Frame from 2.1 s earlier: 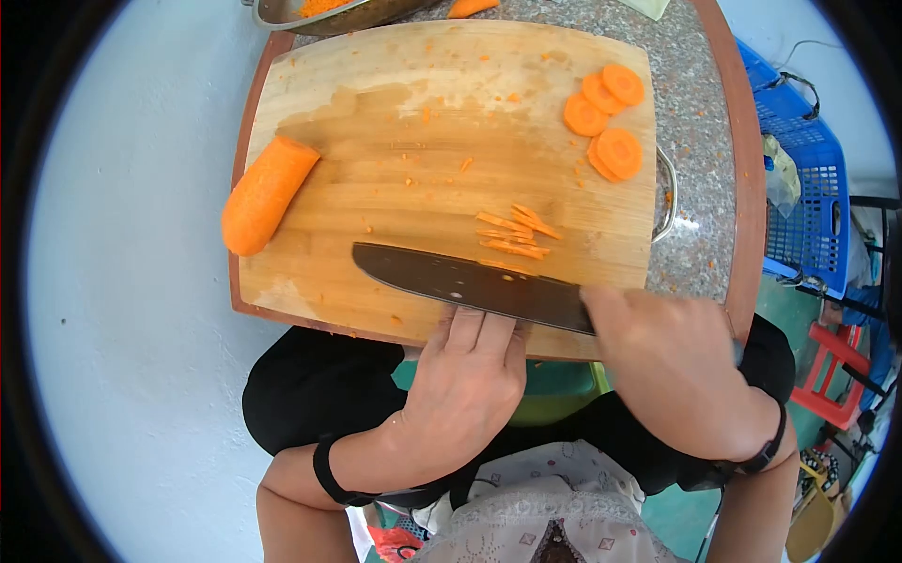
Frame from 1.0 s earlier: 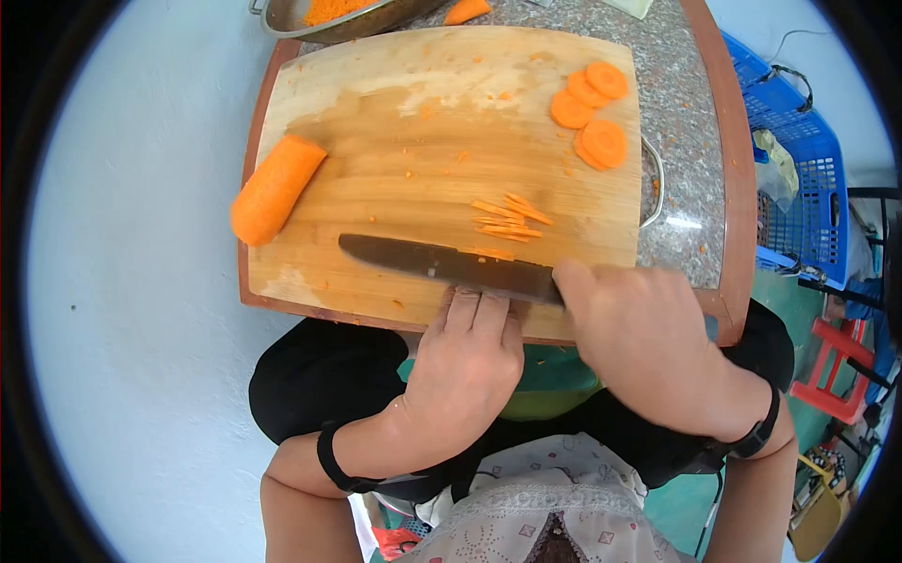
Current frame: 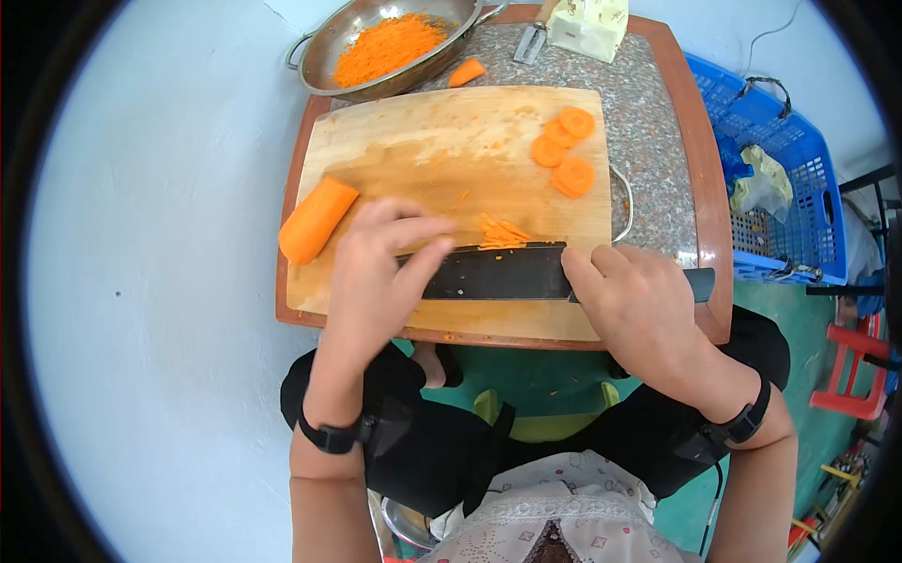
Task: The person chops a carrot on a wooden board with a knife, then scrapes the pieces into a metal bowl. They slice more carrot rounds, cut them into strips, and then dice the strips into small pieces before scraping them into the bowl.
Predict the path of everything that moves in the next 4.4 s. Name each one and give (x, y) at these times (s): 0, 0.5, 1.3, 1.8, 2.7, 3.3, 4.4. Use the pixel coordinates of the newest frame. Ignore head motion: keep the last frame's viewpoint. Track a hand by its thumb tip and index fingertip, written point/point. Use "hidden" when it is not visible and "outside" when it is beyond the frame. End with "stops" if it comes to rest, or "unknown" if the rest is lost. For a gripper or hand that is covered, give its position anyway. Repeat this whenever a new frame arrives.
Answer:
large dark-bladed kitchen knife: (524, 273) (532, 292) (581, 333) (607, 219) (564, 230) (538, 232) (501, 224)
bunch of thin carrot strips: (502, 234) (507, 236) (499, 234) (503, 236) (485, 217) (491, 215) hidden
left hand: (446, 250)/(444, 227) (484, 263)/(485, 247) (478, 237)/(497, 207) (503, 256)/(499, 225) (490, 235)/(478, 207) (485, 228)/(482, 216) (487, 232)/(487, 225)
right hand: (594, 288)/(595, 279) (599, 302)/(600, 288) (650, 333)/(665, 320) (661, 272)/(679, 270) (621, 288)/(621, 272) (608, 296)/(606, 281) (569, 285)/(560, 260)

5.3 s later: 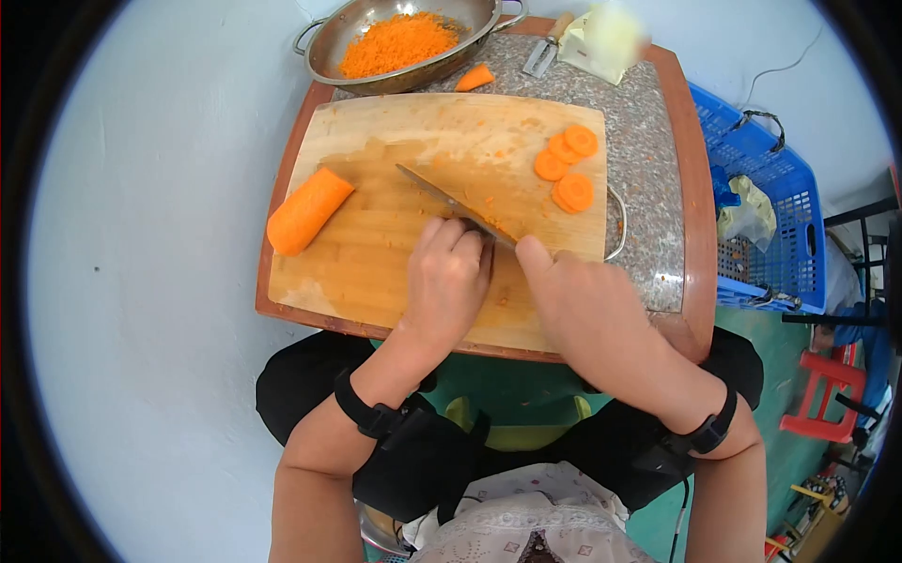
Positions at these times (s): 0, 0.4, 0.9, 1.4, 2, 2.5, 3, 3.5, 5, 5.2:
large dark-bladed kitchen knife: (489, 228) (506, 236) (510, 213) (503, 243) (502, 233) (492, 224) (497, 247) (505, 233) (496, 225) (499, 240)
bunch of thin carrot strips: hidden (484, 228) (486, 230) (484, 229) (485, 233) (483, 234) (482, 236) (482, 237) stops
left hand: (482, 241)/(484, 233) (481, 241)/(479, 236) (482, 243)/(485, 236) (475, 249)/(478, 241) (476, 243)/(474, 243) (475, 248)/(479, 243) (474, 250)/(475, 244) (473, 249)/(478, 245) (469, 255)/(471, 250) (469, 249)/(465, 244)
right hand: (548, 283)/(551, 267) (570, 298)/(570, 282) (555, 270)/(561, 252) (564, 306)/(566, 291) (564, 297)/(567, 280) (549, 279)/(552, 267) (558, 310)/(561, 297) (557, 289)/(565, 270) (539, 275)/(547, 265) (544, 289)/(559, 281)

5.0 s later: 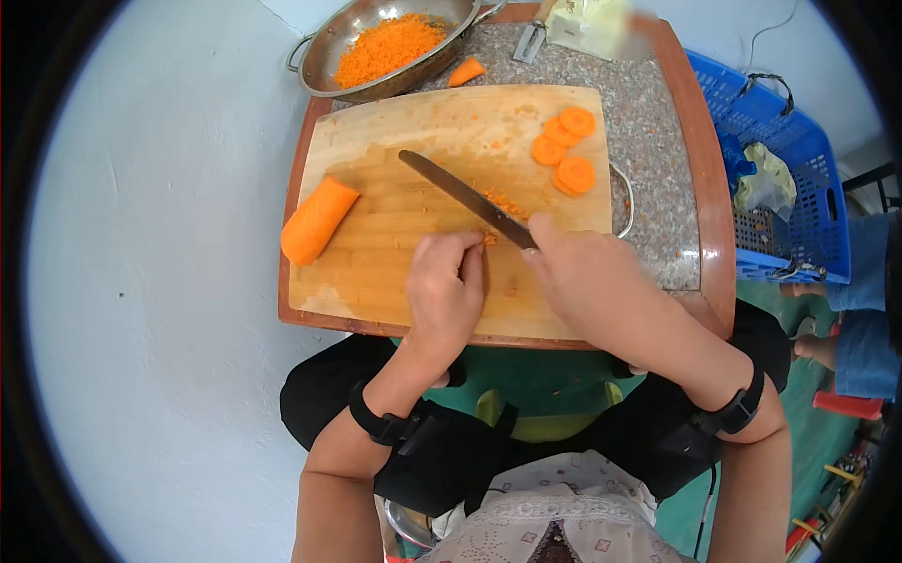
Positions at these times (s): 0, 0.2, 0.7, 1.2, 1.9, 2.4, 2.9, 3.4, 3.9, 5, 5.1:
large dark-bladed kitchen knife: (493, 215) (496, 230) (481, 227) (488, 239) (489, 218) (487, 236) (494, 230) (491, 247) (479, 226) (483, 242) (482, 245)
bunch of thin carrot strips: (489, 238) (487, 234) (499, 209) stops
left hand: (474, 247)/(474, 242) (474, 242)/(469, 237) (473, 242)/(463, 241) (476, 245)/(466, 243) (474, 242)/(465, 242) (478, 243)/(469, 245) (467, 242)/(457, 236) (475, 248)/(467, 239) stops
right hand: (542, 262)/(549, 251) (545, 276)/(560, 266) (546, 282)/(547, 268) (554, 294)/(558, 281) (542, 264)/(542, 253) (547, 284)/(551, 270) (552, 279)/(551, 255) (544, 298)/(569, 292) (523, 272)/(546, 266) (535, 293)/(560, 288) (533, 298)/(556, 291)

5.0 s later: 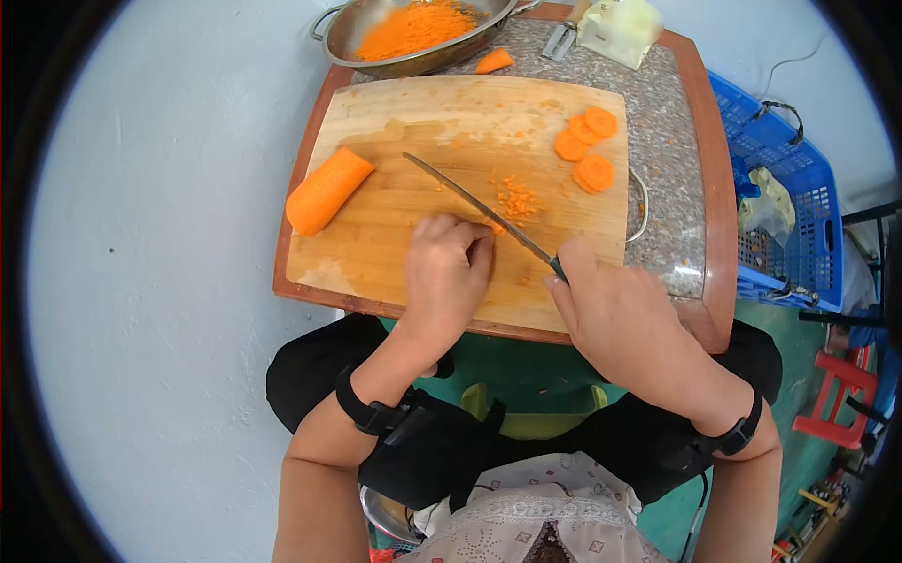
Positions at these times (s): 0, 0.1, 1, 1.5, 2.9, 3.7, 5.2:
large dark-bladed kitchen knife: (507, 227) (504, 230) (506, 212) (509, 207) (496, 243) (496, 236) (694, 126)
left hand: (484, 238)/(482, 232) (485, 238)/(483, 232) (485, 242)/(479, 223) (482, 239)/(479, 230) (475, 247)/(479, 232) (427, 228)/(428, 219) (548, 156)/(528, 142)
right hand: (554, 283)/(579, 280) (551, 288)/(574, 284) (551, 263)/(572, 256) (557, 255)/(577, 251) (565, 301)/(575, 297) (543, 291)/(568, 282) (714, 158)/(711, 193)

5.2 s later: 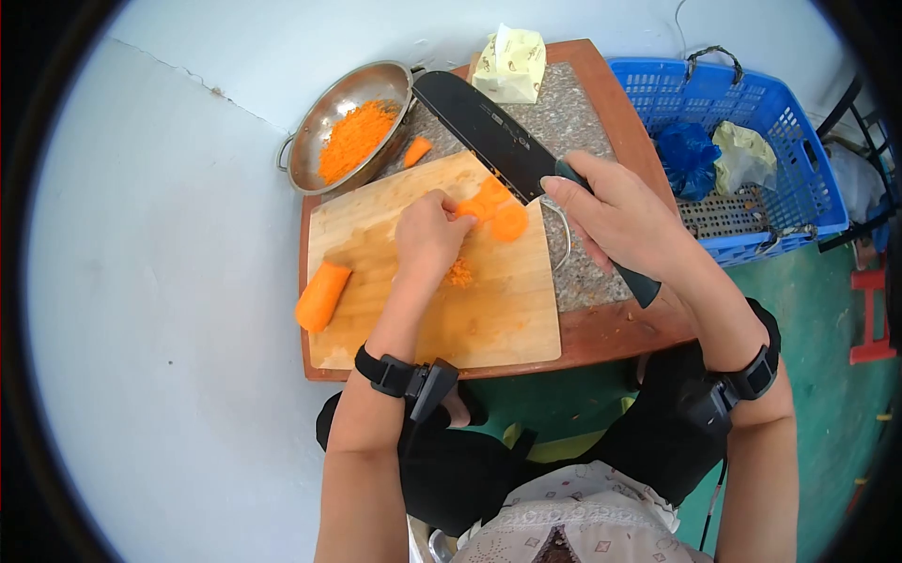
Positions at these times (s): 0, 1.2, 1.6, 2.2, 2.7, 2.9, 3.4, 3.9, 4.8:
large dark-bladed kitchen knife: (524, 163) (443, 318) (421, 304) (425, 308) (431, 314) (428, 313) (431, 314) (425, 302) (438, 317)
round carrot slice: (468, 211) hidden hidden hidden hidden hidden hidden (421, 310) (426, 312)
left hand: (470, 221)/(451, 216) (431, 322)/(430, 309) (431, 323)/(430, 310) (431, 325)/(430, 312) (429, 325)/(429, 314) (429, 327)/(431, 315) (429, 323)/(430, 315) (430, 324)/(431, 316) (431, 331)/(435, 321)
right hand: (549, 182)/(572, 208) (513, 354)/(509, 348) (480, 336)/(483, 326) (485, 339)/(488, 328) (487, 346)/(500, 337) (478, 346)/(490, 337) (483, 344)/(497, 333) (471, 330)/(480, 319) (511, 344)/(510, 336)

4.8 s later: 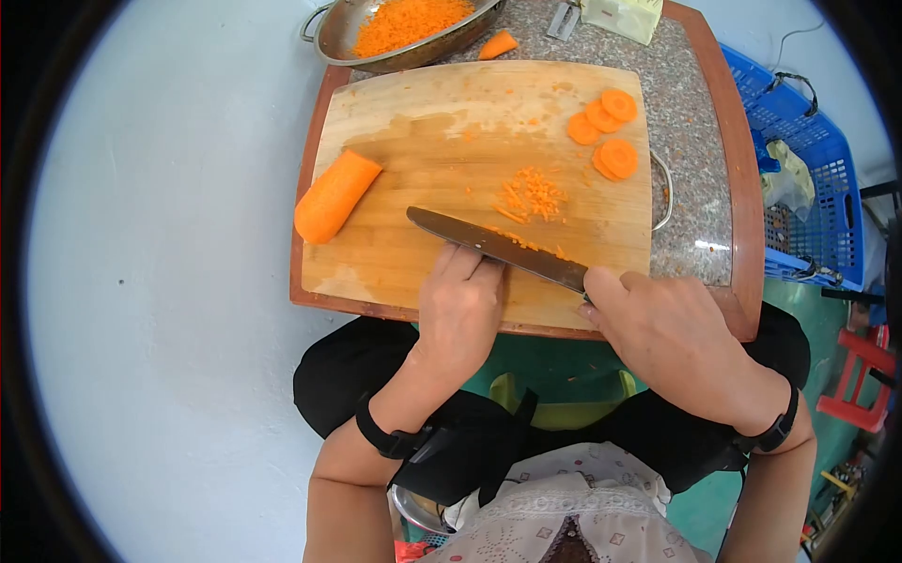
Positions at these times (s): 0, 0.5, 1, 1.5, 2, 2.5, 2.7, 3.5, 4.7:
large dark-bladed kitchen knife: (521, 255) (517, 230) (521, 253) (517, 247) (512, 249) (515, 250) (513, 258) (523, 260) (501, 253)
right hand: (615, 313)/(621, 303) (574, 280)/(593, 270) (587, 309)/(611, 300) (582, 298)/(607, 287) (593, 304)/(601, 292) (582, 304)/(610, 293) (587, 310)/(610, 301) (592, 317)/(619, 303) (567, 301)/(591, 289)

